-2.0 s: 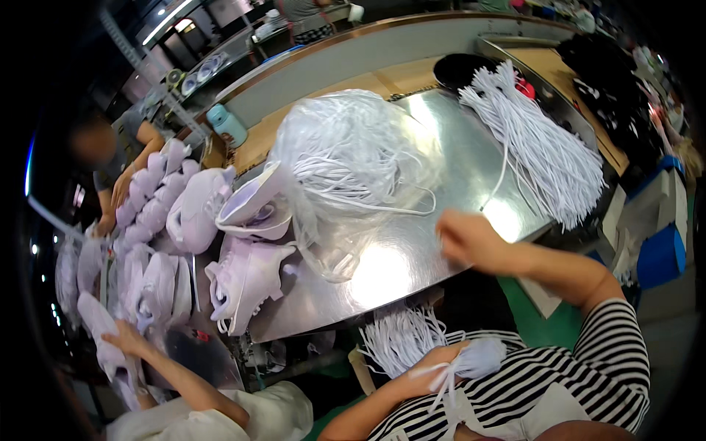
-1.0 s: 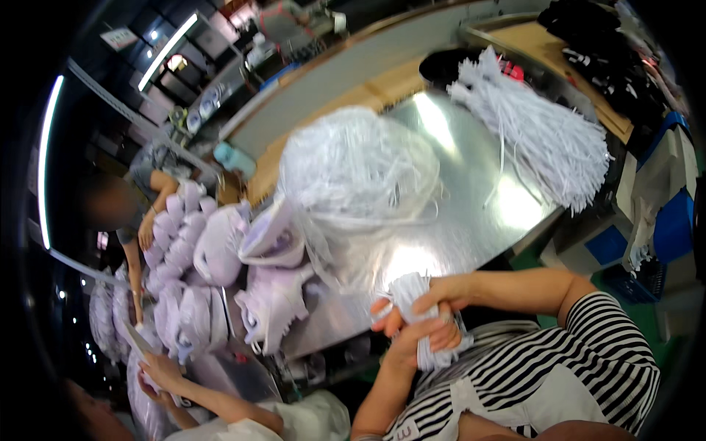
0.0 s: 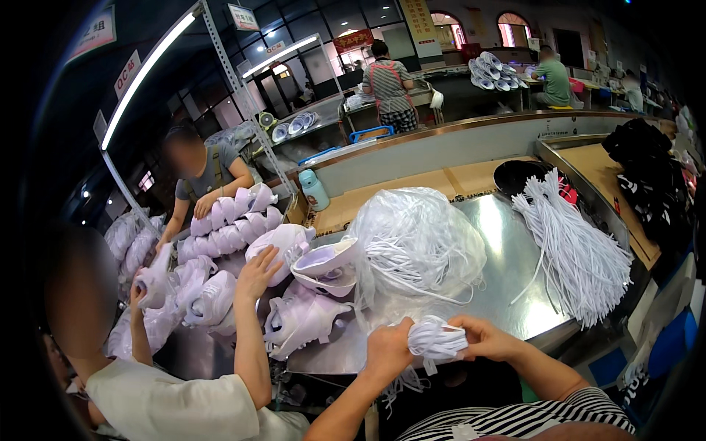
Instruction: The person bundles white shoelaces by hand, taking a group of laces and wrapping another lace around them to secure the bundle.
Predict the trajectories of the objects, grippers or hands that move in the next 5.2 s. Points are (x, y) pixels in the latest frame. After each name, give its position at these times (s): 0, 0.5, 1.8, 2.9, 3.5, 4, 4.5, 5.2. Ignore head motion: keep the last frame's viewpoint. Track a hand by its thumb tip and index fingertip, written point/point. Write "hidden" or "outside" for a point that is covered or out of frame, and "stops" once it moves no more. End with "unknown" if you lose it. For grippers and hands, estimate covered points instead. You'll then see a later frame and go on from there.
bundle of white shoelaces: (428, 342) (360, 334) (412, 329) (399, 340) (406, 353) (358, 343) (362, 349) (370, 338)
left hand: (419, 339)/(411, 330) (357, 314)/(352, 310) (412, 322)/(398, 313) (396, 347)/(390, 337) (395, 340)/(390, 331) (339, 331)/(354, 322) (359, 341)/(382, 326) (363, 330)/(364, 324)
right hand: (455, 353)/(443, 332) (444, 419)/(435, 425) (458, 334)/(454, 311) (446, 343)/(445, 321) (443, 391)/(440, 400) (439, 347)/(435, 318) (429, 312)/(424, 303) (407, 359)/(391, 356)

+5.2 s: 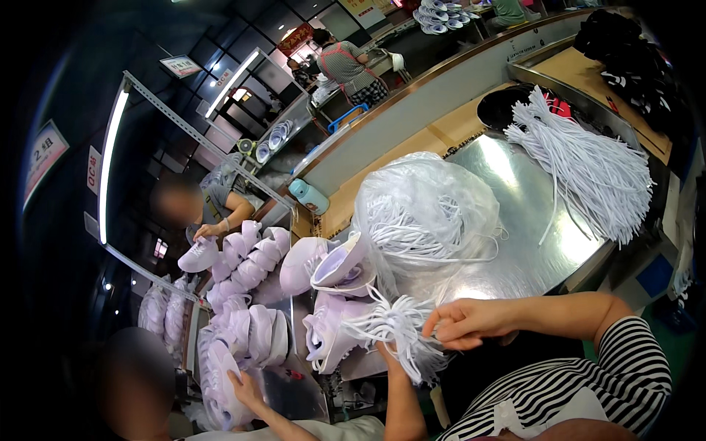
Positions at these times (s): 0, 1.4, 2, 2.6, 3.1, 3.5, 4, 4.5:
bundle of white shoelaces: (403, 331) (417, 331) (426, 329) (425, 326) (421, 329) (418, 336) stops
left hand: (396, 323)/(397, 315) (421, 324)/(420, 320) (431, 321)/(421, 319) (430, 322)/(422, 318) (411, 318)/(402, 307) (404, 323)/(398, 311) (396, 325)/(406, 319) (392, 327)/(403, 321)
right hand: (442, 346)/(427, 345) (452, 300)/(445, 295) (462, 333)/(459, 330) (429, 308)/(433, 308) (449, 325)/(445, 328) (447, 346)/(445, 345) (436, 315)/(433, 312) (440, 327)/(444, 331)

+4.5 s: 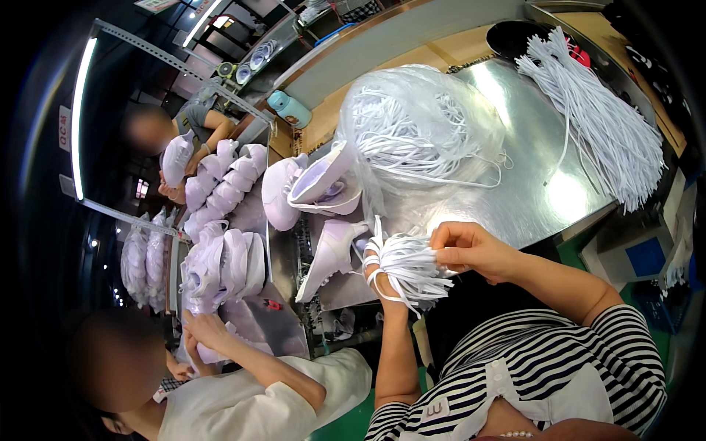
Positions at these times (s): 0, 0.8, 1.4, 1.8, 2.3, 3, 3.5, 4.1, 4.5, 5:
bundle of white shoelaces: (408, 265) (412, 274) (418, 284) (415, 281) (399, 268) (395, 260) (396, 259) (396, 263) (399, 266) (401, 267)
left hand: (379, 252)/(391, 245) (424, 266)/(407, 257) (428, 276)/(414, 270) (413, 265)/(407, 259) (386, 254)/(392, 244) (390, 245)/(387, 232) (384, 244)/(388, 233) (399, 244)/(395, 229) (406, 256)/(404, 243) (398, 257)/(400, 243)
right hand: (438, 256)/(441, 260) (461, 235)/(458, 241) (413, 225)/(412, 230) (430, 226)/(422, 235) (428, 251)/(421, 246) (426, 282)/(426, 278) (431, 269)/(424, 271) (442, 274)/(442, 274) (436, 280)/(436, 273) (439, 276)/(436, 280)

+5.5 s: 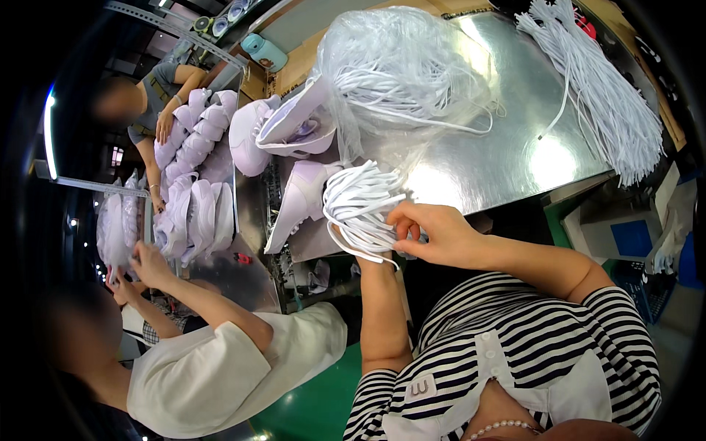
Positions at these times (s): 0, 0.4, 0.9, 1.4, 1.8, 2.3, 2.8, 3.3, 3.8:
bundle of white shoelaces: (364, 207) (369, 203) (365, 208) (381, 216) (381, 223) (389, 226) (399, 219) (414, 211) (425, 218)
left hand: (346, 198)/(360, 178) (352, 193)/(360, 176) (353, 191)/(353, 174) (356, 202)/(362, 184) (350, 205)/(360, 189) (353, 207)/(370, 192) (404, 200)/(400, 186) (421, 200)/(403, 198) (418, 215)/(414, 211)
right hand: (399, 251)/(397, 226) (406, 236)/(402, 232) (425, 282)/(422, 287) (413, 188)/(407, 184) (433, 187)/(423, 169) (413, 185)/(410, 182) (428, 193)/(423, 189) (452, 165)/(444, 164) (489, 163)/(482, 165)

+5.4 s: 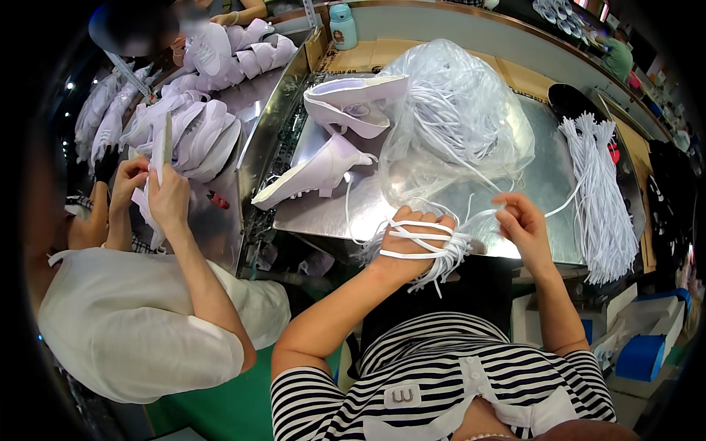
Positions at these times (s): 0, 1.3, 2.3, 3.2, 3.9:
bundle of white shoelaces: (430, 245) (423, 240) (411, 243) (420, 247) (417, 247)
thin rubber band: (518, 182) (518, 182) (520, 181) (454, 216) (526, 234)
left hand: (441, 235)/(440, 231) (433, 232)/(440, 228) (364, 200)/(375, 210) (437, 225)/(450, 222) (436, 209)/(428, 223)
right hand: (499, 215)/(497, 208) (497, 199)/(489, 192) (521, 180)/(524, 178) (466, 220)/(466, 223) (505, 254)/(503, 215)

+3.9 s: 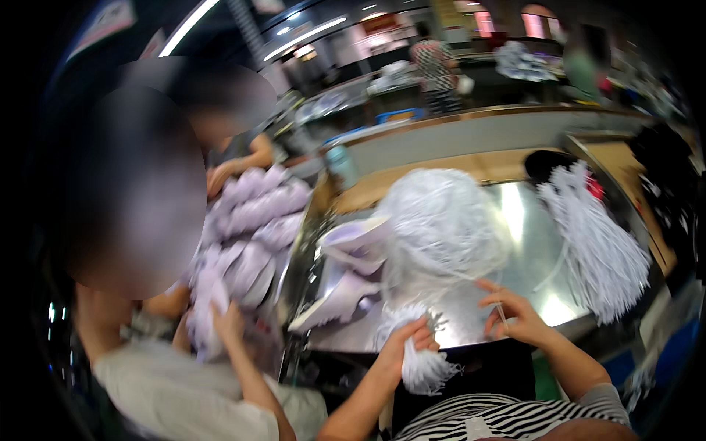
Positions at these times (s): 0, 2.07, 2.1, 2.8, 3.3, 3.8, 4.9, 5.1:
bundle of white shoelaces: (417, 351) (439, 395) (440, 394) (463, 363) (451, 379) (459, 373) (471, 355) (454, 330)
thin rubber band: (502, 316) (457, 379) (457, 377) (480, 338) (504, 341) (490, 337) (494, 363) (479, 344)
left hand: (427, 318)/(422, 331) (447, 415)/(452, 414) (446, 414)/(451, 412) (457, 359)/(464, 340) (481, 347)/(483, 342) (476, 359)/(475, 343) (464, 363)/(468, 324) (446, 335)/(441, 304)
right hand: (488, 339)/(480, 308) (464, 395)/(436, 384) (463, 393)/(438, 383) (492, 344)/(482, 334) (500, 347)/(491, 340) (501, 352)/(489, 341) (483, 377)/(469, 343) (487, 366)/(473, 349)

